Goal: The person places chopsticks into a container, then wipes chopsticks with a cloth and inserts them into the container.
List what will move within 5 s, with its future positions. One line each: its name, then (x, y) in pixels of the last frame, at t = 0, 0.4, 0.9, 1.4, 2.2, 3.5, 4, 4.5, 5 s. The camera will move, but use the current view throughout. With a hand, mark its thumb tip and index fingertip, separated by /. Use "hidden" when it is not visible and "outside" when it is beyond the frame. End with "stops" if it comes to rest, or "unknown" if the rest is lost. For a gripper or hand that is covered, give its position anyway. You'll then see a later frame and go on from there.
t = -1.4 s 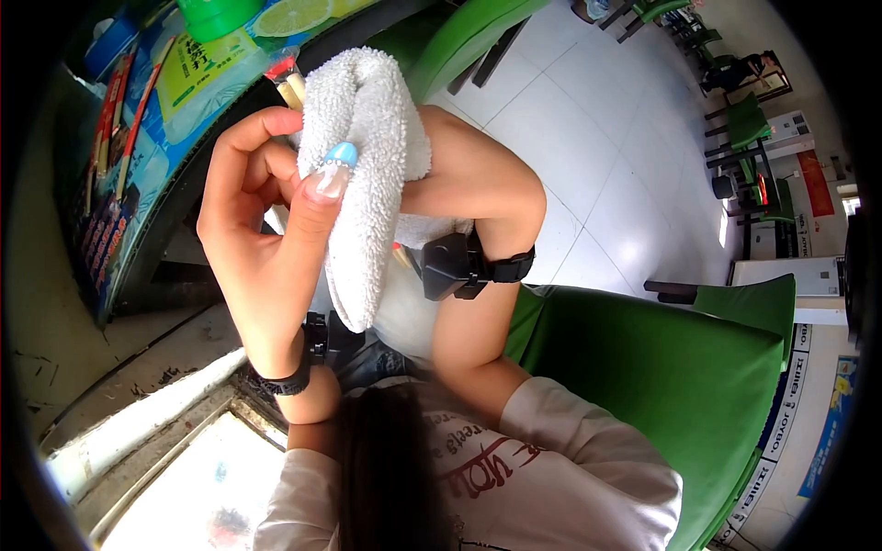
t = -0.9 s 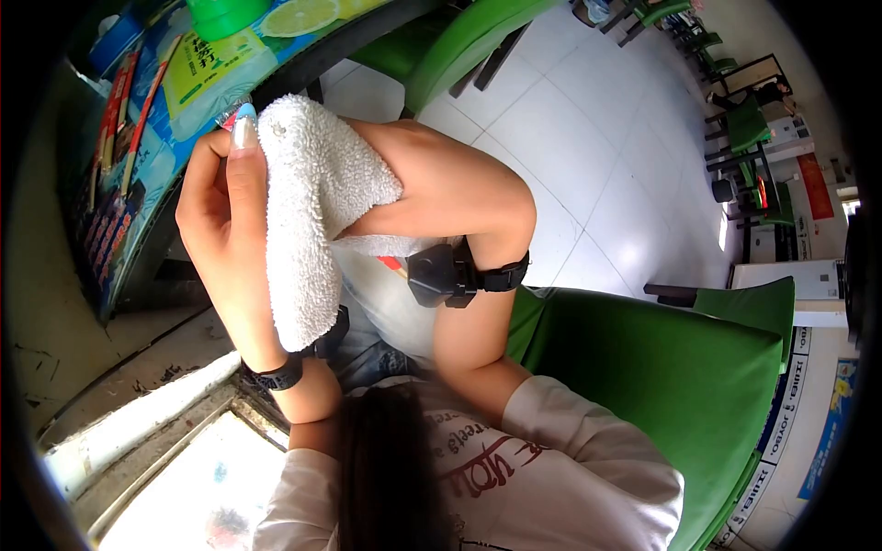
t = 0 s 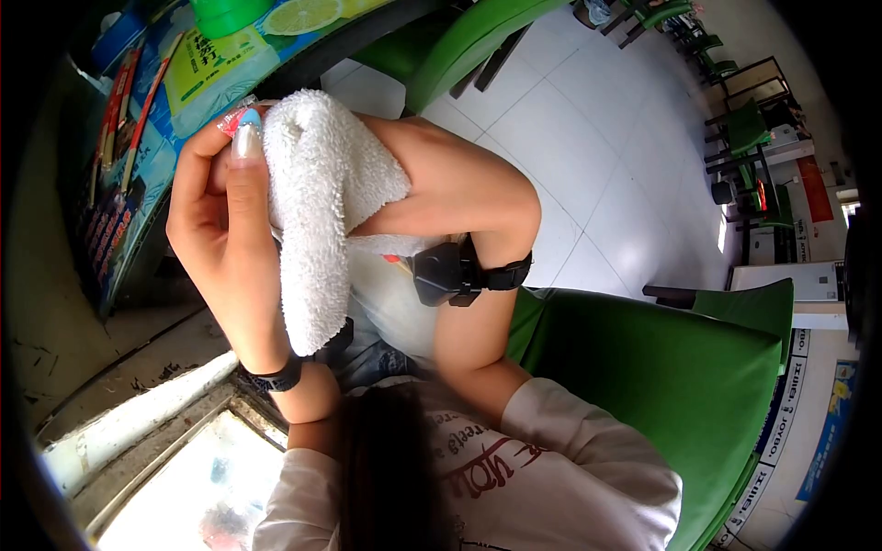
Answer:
white terry cloth: (325, 193) (315, 188) (305, 182) (303, 185) (477, 45) (366, 125) (354, 164) (469, 78) (452, 79)
pair of chopsticks in red wrapper: (240, 120) (229, 119) (221, 114) (215, 115) (393, 65) (295, 39) (266, 123) (109, 145) hidden
left hand: (244, 145)/(239, 115) (233, 142)/(231, 117) (226, 139)/(226, 110) (209, 147)/(210, 114) (342, 144)/(337, 128) (307, 156)/(283, 130) (311, 161)/(277, 138) unknown
right hand: (341, 241)/(314, 154) (327, 238)/(305, 149) (319, 228)/(298, 146) (316, 215)/(292, 127) (458, 42)/(501, 9) (361, 179)/(356, 118) (362, 202)/(358, 146) (431, 144)/(421, 97) (456, 91)/(459, 39)

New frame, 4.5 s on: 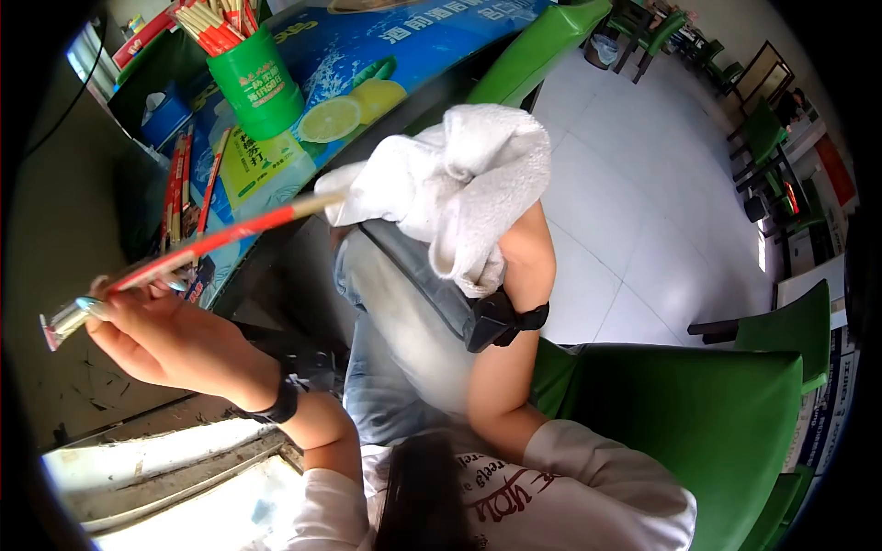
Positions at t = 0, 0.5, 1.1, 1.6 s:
white terry cloth: (458, 182) (442, 187) (404, 186) (464, 169)
pair of chopsticks in red wrapper: (200, 248) (174, 11) (236, 17) hidden
left hand: (101, 300)/(104, 272) outside/(141, 12) (215, 30)/(213, 38) (244, 262)/(235, 244)
right hand: (433, 242)/(425, 201) (444, 199)/(445, 151) (423, 232)/(419, 187) (469, 169)/(469, 136)

